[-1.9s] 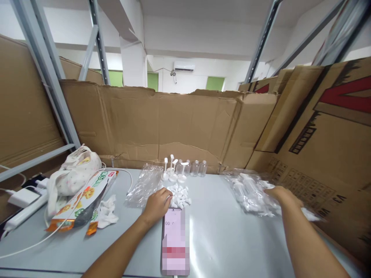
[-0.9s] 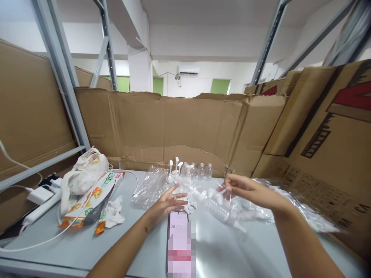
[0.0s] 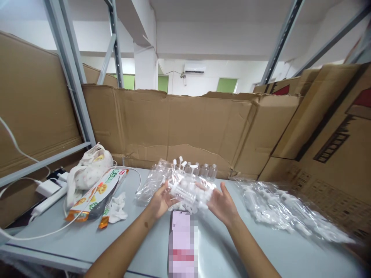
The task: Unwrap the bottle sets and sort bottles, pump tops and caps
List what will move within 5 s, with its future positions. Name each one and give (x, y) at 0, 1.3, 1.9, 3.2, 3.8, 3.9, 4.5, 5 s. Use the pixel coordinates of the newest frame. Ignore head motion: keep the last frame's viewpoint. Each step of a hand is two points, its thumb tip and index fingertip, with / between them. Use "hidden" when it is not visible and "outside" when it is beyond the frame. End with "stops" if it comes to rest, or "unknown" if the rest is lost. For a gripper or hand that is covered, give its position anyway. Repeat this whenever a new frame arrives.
clear plastic bag: (188, 192) (190, 183) (193, 182) (195, 185) (194, 183) (196, 180) (204, 174) (205, 174)
clear graduated bottle: (184, 192) (202, 188) (202, 186) (203, 189) (202, 188) (198, 182) (156, 170) (159, 179)
white plunger pump top: (202, 201) (185, 185) (186, 183) (186, 189) (184, 186) (181, 181) (141, 178) (152, 188)
left hand: (169, 181)/(176, 178) (176, 192)/(178, 185) (165, 181)/(164, 181) (173, 187)/(175, 182) (181, 188)/(182, 181) (177, 185)/(178, 179) (138, 183)/(137, 176) (150, 197)/(153, 195)
right hand: (219, 182)/(204, 183) (212, 188)/(211, 191) (210, 189)/(210, 190) (211, 191)/(210, 189) (213, 190)/(208, 181) (215, 188)/(210, 180) (220, 184)/(215, 177) (222, 184)/(218, 178)

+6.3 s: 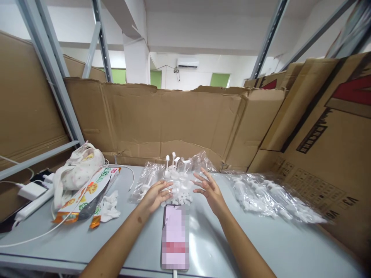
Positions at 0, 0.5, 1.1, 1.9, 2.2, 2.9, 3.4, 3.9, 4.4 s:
clear plastic bag: (188, 175) (189, 175) (195, 172) (209, 167) (198, 174) (180, 216) (182, 207) (183, 204) (188, 172)
bunch of small white caps: (184, 186) (180, 187) (177, 190) stops
left hand: (169, 183)/(165, 185) (169, 184)/(169, 182) (171, 190)/(172, 182) (173, 197)/(177, 192) (168, 181)/(171, 180) (168, 181)/(167, 185) (172, 187)/(171, 187) (169, 185)/(168, 183) (173, 189)/(171, 187)
right hand: (204, 181)/(203, 168) (197, 183)/(195, 175) (204, 179)/(202, 172) (218, 175)/(212, 166) (212, 177)/(202, 171) (190, 190)/(186, 192) (200, 182)/(198, 183) (192, 189)/(190, 188) (195, 188)/(190, 181)

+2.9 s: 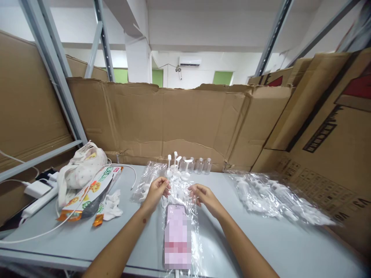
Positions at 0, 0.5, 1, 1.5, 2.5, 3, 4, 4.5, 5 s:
clear plastic bag: (182, 216) (184, 208) (185, 204) (191, 172) (186, 166) (184, 171) (169, 186) (146, 182) (147, 186)
clear graduated bottle: (153, 177) (153, 177) (153, 177) (153, 177) (153, 177) (153, 177) (149, 175) (118, 164) (142, 168)
white plunger pump top: (146, 189) (146, 189) (146, 189) (146, 189) (146, 189) (146, 189) (131, 181) (123, 177) (140, 182)
white nozzle cap: hidden hidden hidden hidden hidden hidden hidden (115, 153) (144, 159)
left hand: (170, 181)/(169, 185) (174, 187)/(173, 186) (171, 184)/(170, 183) (175, 189)/(173, 187) (176, 188)/(173, 180) (173, 183)/(172, 181) (154, 180)/(150, 171) (120, 166)/(118, 163) (143, 170)/(140, 166)
right hand: (192, 189)/(189, 192) (202, 181)/(200, 182) (195, 188)/(193, 187) (197, 188)/(193, 180) (186, 193)/(184, 188) (190, 189)/(184, 188) (185, 190)/(180, 179) (159, 194)/(156, 186) (160, 190)/(162, 190)

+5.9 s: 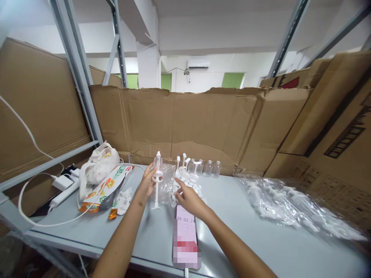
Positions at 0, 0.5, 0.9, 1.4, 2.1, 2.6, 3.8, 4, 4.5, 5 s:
clear graduated bottle: (158, 164) (180, 175) (198, 184) (197, 186) (199, 188) (199, 186) (199, 183) (200, 182) (202, 182) (205, 179)
white plunger pump top: (157, 188) (181, 200) (225, 166) (215, 180) (217, 183) (216, 183) (217, 185) (218, 184) (219, 183) (222, 181)
white nozzle cap: (159, 154) (179, 160) (184, 189) (186, 191) (186, 195) (184, 191) (183, 184) (182, 183) (187, 193) (184, 186)
left hand: (157, 168)/(156, 163) (176, 179)/(182, 176) (186, 193)/(187, 182) (189, 196)/(189, 190) (184, 187)/(188, 207) (182, 184)/(189, 201) (182, 185)/(182, 184) (182, 187)/(183, 184) (188, 192)/(187, 208) (187, 186)/(182, 191)
right hand: (176, 193)/(174, 178) (185, 194)/(179, 182) (211, 179)/(209, 170) (202, 185)/(204, 180) (203, 189)/(202, 183) (203, 186)/(202, 184) (203, 188)/(204, 179) (205, 186)/(205, 180) (207, 184)/(207, 180) (209, 182)/(210, 181)

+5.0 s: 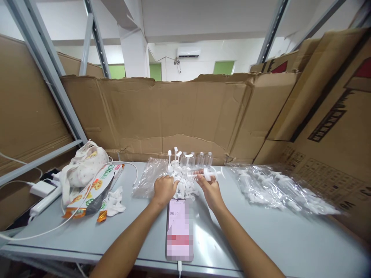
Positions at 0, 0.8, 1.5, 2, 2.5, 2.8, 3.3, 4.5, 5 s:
clear graduated bottle: (196, 173) (185, 189) (179, 193) (168, 184) (161, 182) (163, 181) (169, 181) (222, 162) (217, 160)
white plunger pump top: (212, 174) (198, 182) (193, 184) (206, 159) (193, 165) (193, 167) (196, 163) stops
left hand: (179, 181)/(174, 187) (185, 197)/(186, 182) (190, 202)/(188, 192) (180, 189)/(176, 179) (174, 185)/(169, 174) (175, 185)/(170, 174) (178, 189)/(176, 173) (176, 186)/(178, 181) (176, 187)/(179, 182)
right hand: (200, 176)/(201, 174) (193, 182)/(191, 184) (201, 176)/(197, 181) (220, 151)/(217, 154) (197, 153)/(200, 162) (198, 154)/(198, 161) (182, 184)/(180, 175) (217, 167)/(221, 165) (229, 167)/(231, 165)

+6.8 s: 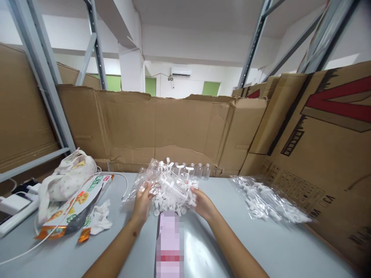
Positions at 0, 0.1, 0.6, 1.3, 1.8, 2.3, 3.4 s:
clear plastic bag with white caps: (167, 188) (168, 189) (170, 189) (178, 197) (178, 197) (195, 198) (202, 196)
clear graduated bottle with white plunger: (175, 188) (177, 187) (178, 187) (182, 201) (182, 203) (178, 207) (183, 197)
left hand: (151, 183)/(152, 179) (148, 181)/(147, 177) (145, 183)/(143, 178) (156, 198)/(162, 187) (167, 212)/(172, 197) (161, 194)/(164, 191) (158, 193)/(161, 191)
right hand: (190, 188)/(186, 183) (192, 186)/(189, 182) (195, 186)/(192, 179) (197, 191)/(191, 184) (195, 192)/(190, 184) (212, 191)/(208, 187) (226, 190)/(222, 187)

